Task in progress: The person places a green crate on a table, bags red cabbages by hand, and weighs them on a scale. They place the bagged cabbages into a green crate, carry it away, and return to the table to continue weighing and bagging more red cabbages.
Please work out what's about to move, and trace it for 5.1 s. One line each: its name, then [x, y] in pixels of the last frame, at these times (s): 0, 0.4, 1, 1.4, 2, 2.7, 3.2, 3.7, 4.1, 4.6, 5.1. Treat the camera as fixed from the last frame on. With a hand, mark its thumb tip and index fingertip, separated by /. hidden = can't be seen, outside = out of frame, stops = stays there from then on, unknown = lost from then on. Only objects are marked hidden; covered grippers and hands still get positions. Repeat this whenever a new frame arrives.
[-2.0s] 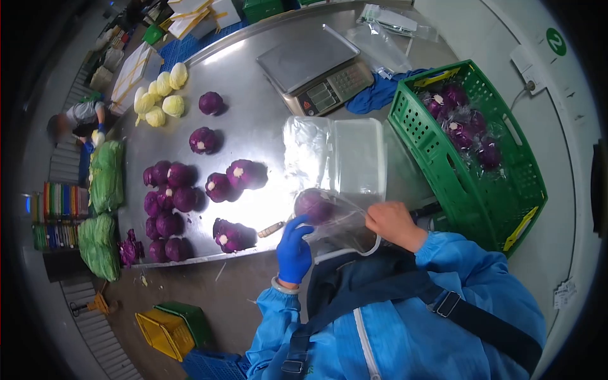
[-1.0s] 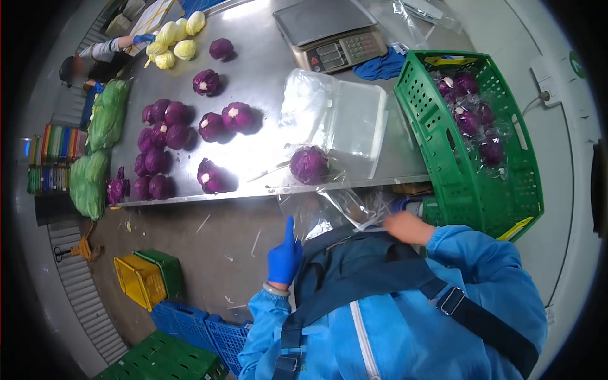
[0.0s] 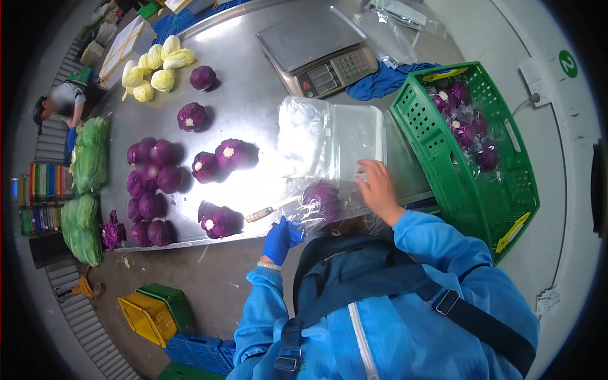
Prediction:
red cabbage: [321, 200] [315, 201] [347, 181] [487, 164] [477, 160] hidden hidden hidden hidden hidden hidden
red cabbage: [169, 179] [169, 179] [169, 179] [169, 179] [169, 179] [169, 179] [168, 182] [229, 193] [308, 35] [313, 40] [313, 40]
red cabbage: [192, 117] [192, 117] [192, 117] [192, 117] [192, 117] [192, 117] [192, 117] [192, 117] [192, 117] [193, 117] [225, 156]
clear plastic bag: [321, 203] [314, 210] [339, 188] [475, 159] [472, 159] hidden hidden hidden hidden hidden hidden
clear plastic bag: hidden hidden hidden hidden [355, 143] [291, 204] [263, 202] [305, 201] [283, 185] [284, 175] [287, 176]
left hand: [284, 218]/[298, 225] [281, 212]/[272, 198] [324, 185]/[322, 167] [416, 160]/[415, 146] [372, 166]/[368, 162] [300, 188]/[299, 179] [299, 197]/[292, 186] [296, 196]/[297, 184] [298, 209]/[304, 185] [291, 207]/[299, 181] [294, 201]/[297, 177]
right hand: [352, 183]/[354, 177] [325, 216]/[304, 194] [381, 157]/[358, 167] [512, 170]/[494, 159] [490, 152]/[496, 140] [252, 164]/[243, 138] [174, 190]/[154, 182] [211, 167]/[212, 169] [301, 48]/[309, 21] [200, 116]/[174, 113] [217, 143]/[212, 141]

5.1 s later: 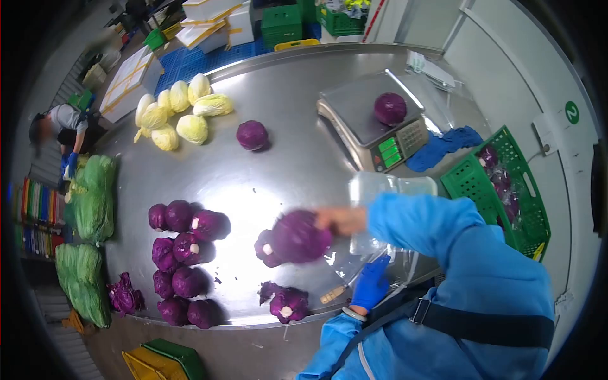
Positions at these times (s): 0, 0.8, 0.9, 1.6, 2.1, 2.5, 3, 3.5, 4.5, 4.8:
red cabbage: [300, 237] [409, 265] [409, 264] [398, 278] [397, 280] [397, 280] [397, 280] [395, 279] [402, 266] [470, 239]
clear plastic bag: [375, 256] [422, 260] [423, 263] [415, 298] [420, 297] [414, 295] [416, 293] [399, 281] [403, 266] [470, 239]
left hand: [386, 279]/[389, 258] [422, 284]/[437, 259] [421, 287]/[440, 261] [397, 333]/[383, 324] [405, 334]/[387, 324] [400, 334]/[387, 322] [386, 339]/[380, 328] [371, 302]/[380, 301] [376, 265]/[380, 257] [473, 250]/[464, 230]
right hand: [314, 231]/[295, 223] [434, 275]/[441, 250] [436, 268]/[443, 249] [454, 298]/[457, 291] [429, 342]/[428, 337] [427, 339]/[425, 336] [461, 282]/[454, 278] [424, 252]/[426, 265] [423, 246]/[403, 250] [489, 239]/[476, 223]

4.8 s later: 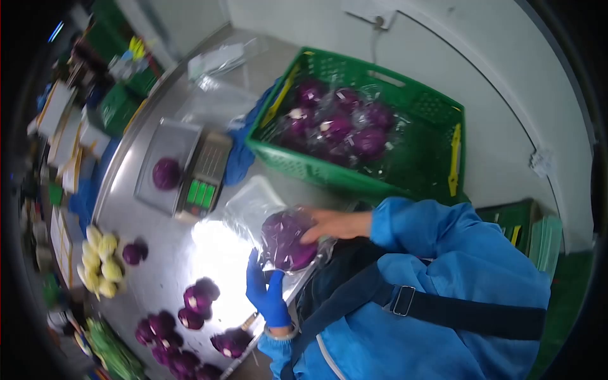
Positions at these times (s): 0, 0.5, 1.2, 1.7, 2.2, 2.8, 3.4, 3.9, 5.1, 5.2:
red cabbage: [166, 174] [166, 174] [166, 174] [164, 177] [244, 273] [260, 287] [274, 291] [278, 292] [283, 280] [268, 296]
red cabbage: [289, 239] [378, 168] [367, 165] stops
clear plastic bag: [291, 239] [373, 166] stops
clear plastic bag: hidden [269, 216] [239, 230] [211, 265] [234, 266] [256, 287] [301, 299] [309, 297] [284, 281] [280, 291]
left hand: [273, 270]/[254, 253] [271, 236]/[272, 231] [252, 252]/[251, 248] [223, 283]/[215, 277] [253, 281]/[247, 271] [277, 304]/[264, 278] [312, 333]/[289, 333] [323, 330]/[298, 332] [282, 312]/[289, 313] [289, 310]/[289, 309]
right hand: [305, 232]/[290, 215] [389, 155]/[379, 165] [283, 246]/[271, 244] [165, 187]/[150, 164] [241, 268]/[230, 260] [278, 271]/[270, 257] [333, 283]/[332, 273] [352, 326]/[345, 324] [279, 278]/[269, 271] [289, 300]/[266, 301]

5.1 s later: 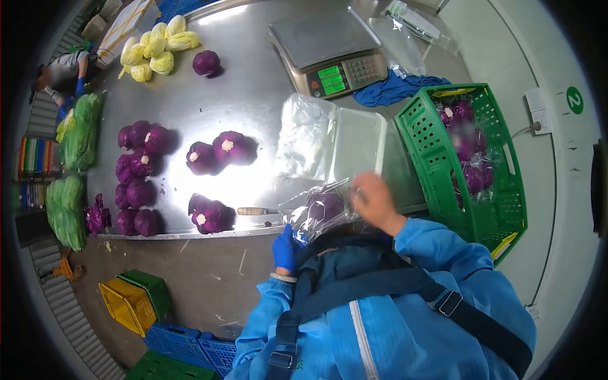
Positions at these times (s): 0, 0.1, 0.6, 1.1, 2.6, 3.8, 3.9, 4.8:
red cabbage: [325, 206] [321, 205] [321, 199] [434, 189] [487, 202] stops
red cabbage: [142, 163] [142, 163] [142, 163] [142, 163] [142, 163] [153, 181] [154, 184] [328, 194]
clear plastic bag: [321, 208] [317, 212] [317, 203] [433, 188] [487, 201] stops
clear plastic bag: hidden hidden hidden hidden [328, 153] [282, 183] [284, 195] [320, 198]
left hand: [292, 231]/[295, 237] [296, 235]/[294, 234] [302, 193]/[310, 187] [404, 202]/[395, 172] [335, 173]/[337, 166] [286, 195]/[292, 183] [290, 194]/[295, 183] [328, 224]/[341, 194]
right hand: [351, 199]/[349, 186] [333, 226]/[317, 207] [330, 209]/[316, 183] [437, 198]/[428, 178] [361, 178]/[355, 170] [159, 185]/[140, 179] [158, 191]/[144, 178] [349, 205]/[346, 199]

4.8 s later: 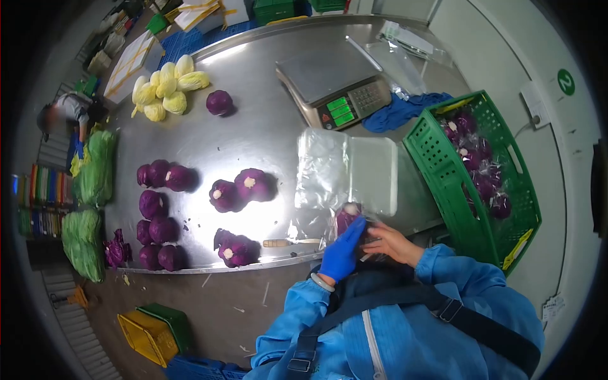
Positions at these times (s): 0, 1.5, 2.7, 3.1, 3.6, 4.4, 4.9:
red cabbage: [350, 220] [337, 240] [336, 234] [331, 232] [327, 228] [511, 219] [486, 229]
clear plastic bag: [342, 225] [358, 266] [334, 240] [324, 241] [325, 231] [506, 210] [484, 226]
left hand: [352, 248]/[362, 219] [338, 305]/[321, 289] [304, 252]/[316, 256] [301, 255]/[310, 255] [305, 230]/[309, 221] [465, 206]/[468, 188] [373, 186]/[369, 184]
right hand: [370, 229]/[367, 223] [356, 314]/[357, 307] [362, 212]/[360, 230] [342, 247]/[326, 230] [336, 240]/[325, 211] [524, 219]/[513, 211] [497, 222]/[495, 221]

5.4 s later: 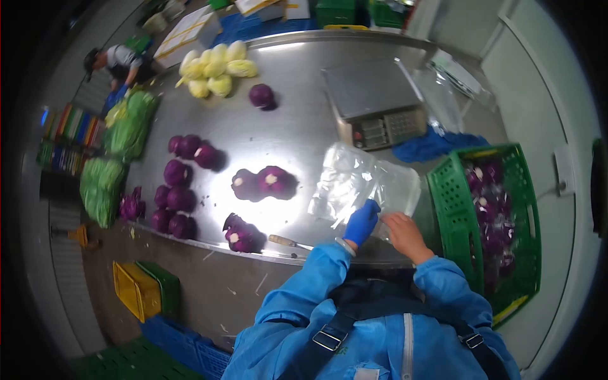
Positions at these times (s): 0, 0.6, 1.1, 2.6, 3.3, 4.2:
red cabbage: [162, 220] [162, 220] [161, 224] [353, 237] [331, 246] [344, 257]
clear plastic bag: [361, 199] [333, 211] [299, 237] [357, 235] [350, 262] [363, 280]
left hand: [375, 214]/[376, 209] [328, 224]/[333, 213] [307, 234]/[313, 225] [347, 266]/[365, 241] [330, 283]/[309, 266] [330, 315]/[324, 297]
right hand: [394, 235]/[389, 222] [232, 222]/[218, 204] [164, 228]/[147, 222] [374, 251]/[381, 241] [389, 262]/[398, 261] [338, 332]/[339, 325]

